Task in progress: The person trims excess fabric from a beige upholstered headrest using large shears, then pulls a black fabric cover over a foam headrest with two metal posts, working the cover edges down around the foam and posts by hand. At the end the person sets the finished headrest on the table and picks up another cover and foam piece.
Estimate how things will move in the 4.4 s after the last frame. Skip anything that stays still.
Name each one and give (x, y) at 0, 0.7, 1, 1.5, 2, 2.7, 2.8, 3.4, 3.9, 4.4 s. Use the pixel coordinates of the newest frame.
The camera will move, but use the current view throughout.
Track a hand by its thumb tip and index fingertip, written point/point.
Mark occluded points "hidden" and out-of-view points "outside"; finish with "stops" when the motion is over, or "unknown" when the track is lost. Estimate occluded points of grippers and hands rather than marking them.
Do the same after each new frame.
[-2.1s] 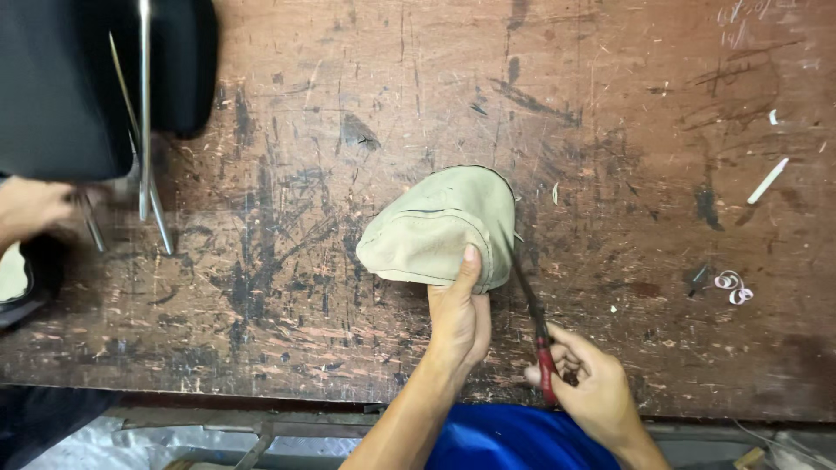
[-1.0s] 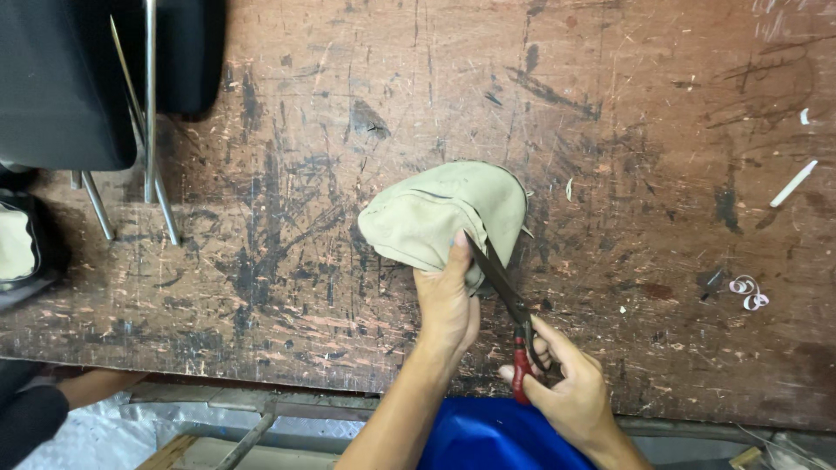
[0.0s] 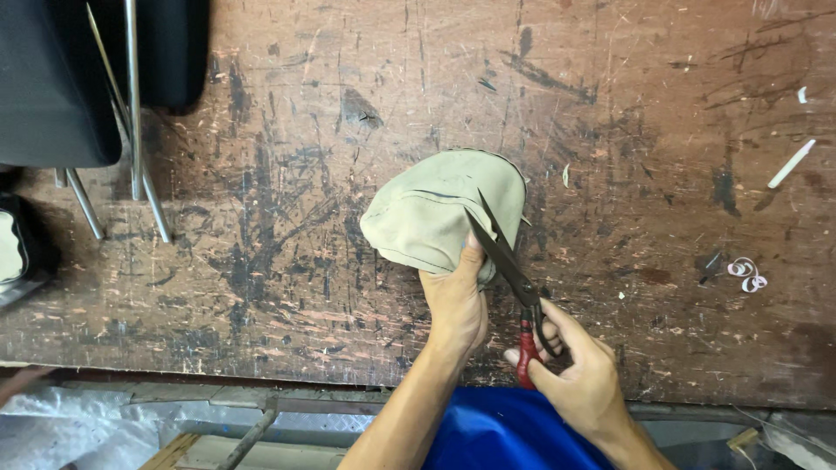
beige inside-out headrest cover: (444, 213) (444, 229) (460, 245) (497, 263) (473, 255) (399, 202) (397, 200) (428, 214) (461, 227) (488, 236)
large red-handled shears: (525, 295) (521, 304) (533, 314) (566, 326) (548, 327) (476, 279) (478, 277) (506, 281) (538, 293) (571, 305)
left hand: (477, 238)/(448, 211) (475, 253)/(449, 224) (494, 276)/(473, 245) (530, 302)/(508, 266) (480, 309)/(480, 278) (413, 251)/(411, 233) (413, 250)/(410, 230) (451, 260)/(449, 242) (487, 270)/(484, 253) (502, 279)/(498, 265)
right hand: (520, 359)/(541, 300) (522, 358)/(530, 306) (522, 373)/(539, 315) (566, 385)/(573, 329) (561, 376)/(568, 324) (494, 337)/(496, 275) (497, 331)/(500, 273) (524, 337)/(528, 279) (554, 349)/(561, 293) (594, 360)/(594, 308)

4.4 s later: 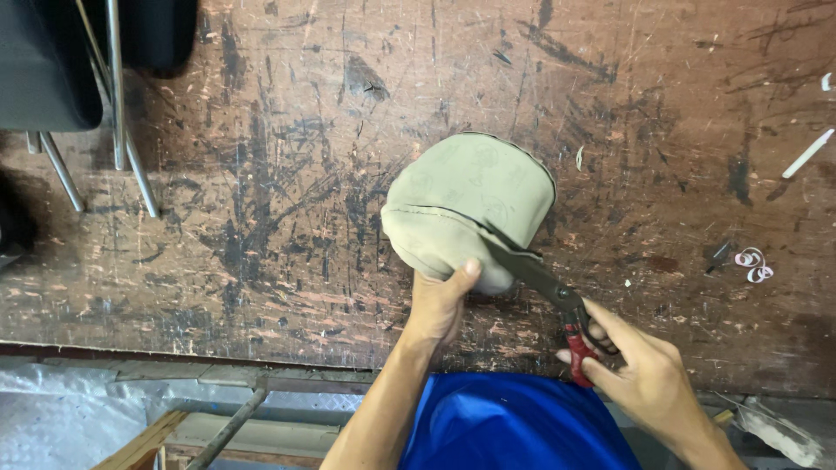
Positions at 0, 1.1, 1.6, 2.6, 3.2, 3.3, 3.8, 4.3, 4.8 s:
beige inside-out headrest cover: (468, 209) (509, 223) (518, 223) (542, 215) (562, 219) (567, 221) (581, 223) (596, 231) (613, 237)
large red-handled shears: (563, 295) (595, 312) (604, 310) (615, 297) (625, 299) (627, 300) (646, 309) (661, 314) (686, 319)
left hand: (482, 262)/(478, 245) (523, 275)/(524, 258) (533, 283)/(535, 267) (533, 259)/(527, 234) (559, 267)/(557, 245) (563, 272)/(563, 251) (556, 263)/(555, 245) (584, 272)/(582, 257) (602, 271)/(598, 259)
right hand: (587, 361)/(591, 299) (623, 387)/(618, 320) (634, 380)/(628, 315) (638, 364)/(644, 301) (657, 374)/(656, 304) (660, 376)/(657, 305) (682, 377)/(679, 308) (701, 387)/(689, 314) (716, 393)/(728, 317)

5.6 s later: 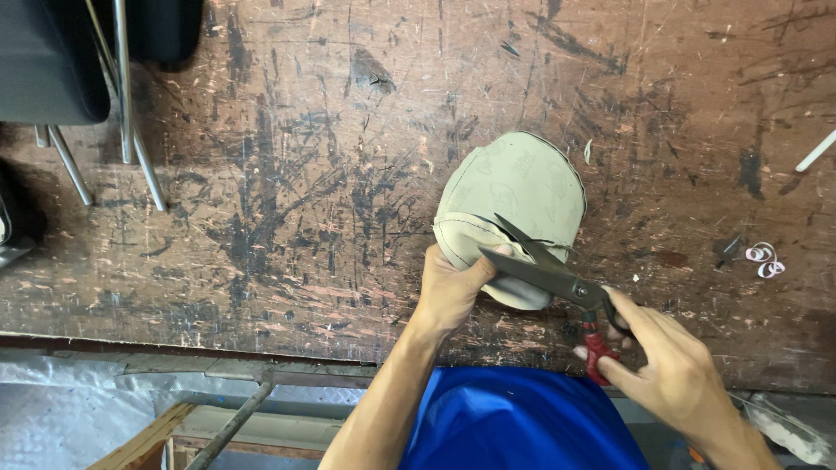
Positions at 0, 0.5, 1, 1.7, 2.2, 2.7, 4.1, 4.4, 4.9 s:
beige inside-out headrest cover: (511, 217) (519, 221) (531, 225) (541, 229) (553, 232) (564, 237) (589, 243) (590, 243) (599, 248)
large red-handled shears: (579, 290) (586, 293) (594, 295) (611, 301) (618, 301) (624, 306) (633, 311) (637, 307) (649, 308)
left hand: (501, 256)/(504, 244) (508, 260)/(512, 249) (512, 262)/(517, 253) (511, 263)/(516, 252) (529, 270)/(531, 254) (522, 268)/(527, 246) (554, 282)/(557, 261) (542, 277)/(547, 258) (557, 286)/(561, 263)
right hand: (600, 360)/(613, 285) (614, 360)/(619, 292) (628, 366)/(630, 296) (636, 372)/(648, 295) (648, 377)/(662, 299) (654, 378)/(665, 305) (670, 385)/(670, 309) (675, 381)/(673, 305) (690, 391)/(695, 304)

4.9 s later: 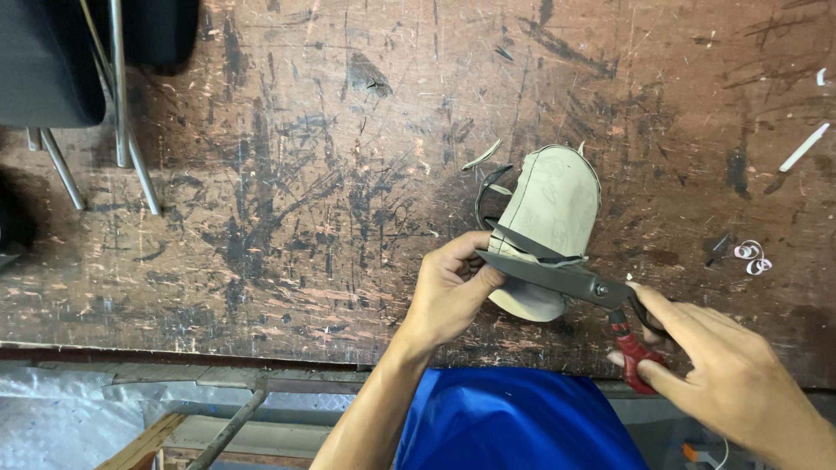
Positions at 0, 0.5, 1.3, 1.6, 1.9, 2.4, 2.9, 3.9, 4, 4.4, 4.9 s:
beige inside-out headrest cover: (545, 228) (557, 246) (574, 254) (577, 257) (578, 257) (483, 219) (451, 182) (238, 374) (342, 292) (530, 66) (530, 66)
large red-handled shears: (598, 289) (616, 306) (616, 307) (614, 310) (616, 304) (770, 275) (727, 236) (708, 317) (708, 317) (708, 317) hidden
left hand: (509, 268)/(514, 247) (522, 278)/(526, 263) (524, 290)/(527, 273) (525, 293)/(529, 274) (518, 293)/(521, 279) (435, 257)/(378, 180) (401, 204)/(399, 170) (179, 452)/(145, 404) (275, 363)/(264, 315) (398, 91)/(349, 36) outside
right hand: (640, 368)/(643, 284) (663, 383)/(664, 300) (661, 385)/(664, 298) (659, 391)/(664, 302) (666, 379)/(667, 304) (710, 331)/(708, 292) (673, 263)/(705, 255) (349, 422)/(347, 401) (464, 274)/(462, 241) (519, 271)/(520, 236) (420, 211)/(426, 179)

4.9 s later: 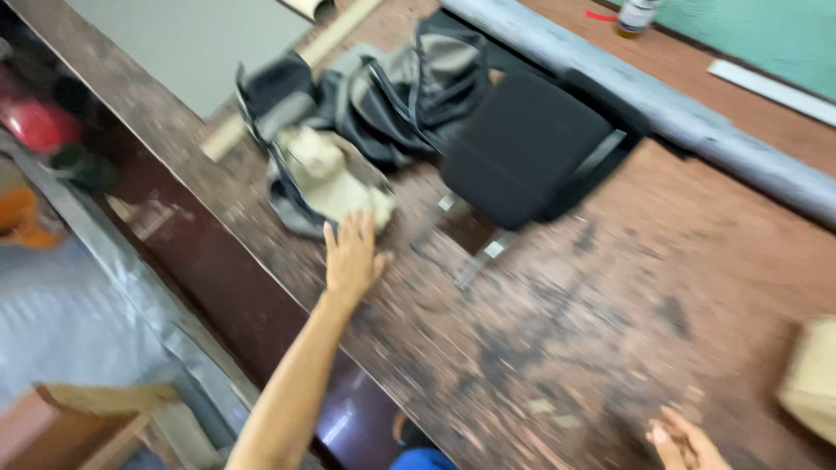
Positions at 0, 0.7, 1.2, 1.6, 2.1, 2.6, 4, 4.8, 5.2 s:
black and gray headrest cover: (327, 180) (432, 379) (526, 378) (541, 396) (561, 340) (625, 368) (608, 372) (616, 369) (580, 414)
black headrest with two metal posts: (525, 148) (525, 148) (525, 148) (525, 148) (525, 148) (517, 179) (632, 430) stops
left hand: (392, 248)/(376, 207) (398, 297)/(391, 289) (475, 265)/(500, 270) (478, 313)/(497, 330) (418, 192)/(446, 202) (467, 212)/(478, 212) (515, 406)/(550, 432) (555, 368)/(573, 370) (515, 398)/(516, 399)
right hand: (643, 406)/(650, 386) (437, 342)/(460, 306) (604, 296)/(580, 306) (635, 310)/(592, 306) (673, 359)/(649, 333) (634, 409)/(594, 370) outside/(603, 455) outside outside

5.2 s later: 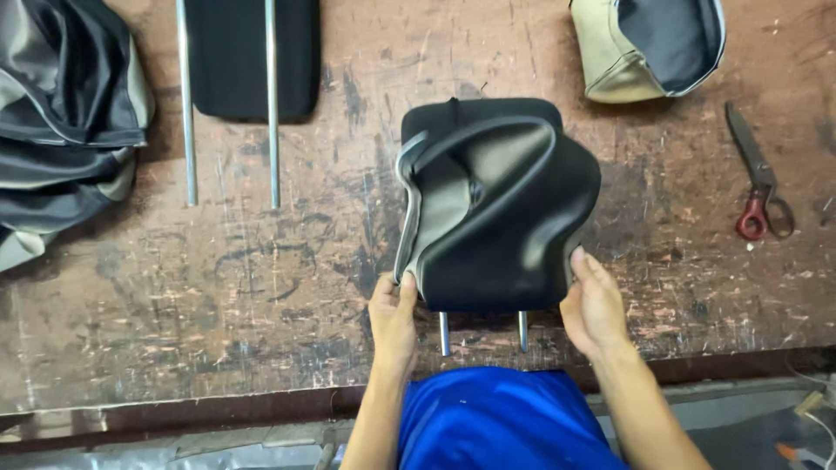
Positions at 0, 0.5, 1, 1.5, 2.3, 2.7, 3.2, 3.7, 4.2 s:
black and gray headrest cover: (494, 213) (495, 187) (445, 253) (454, 249) (458, 238) (455, 236) (459, 241) (458, 256) (446, 248)
black headrest with two metal posts: (483, 202) (483, 202) (453, 231) (449, 219) (449, 227) (446, 227) (454, 233) (458, 246) (469, 229)
left hand: (410, 268)/(415, 266) (415, 195)/(400, 178) (371, 221)/(367, 215) (398, 197)/(398, 159) (413, 167)/(412, 164) (400, 157)/(395, 155) (408, 163)/(414, 160) (414, 171)/(417, 180) (392, 173)/(430, 165)
right hand: (578, 241)/(555, 233) (602, 135)/(581, 111) (531, 216)/(546, 181) (462, 210)/(437, 189) (469, 171)/(481, 167) (462, 170)/(481, 172) (472, 169)/(506, 159) (486, 160)/(502, 190) (502, 240)/(537, 224)

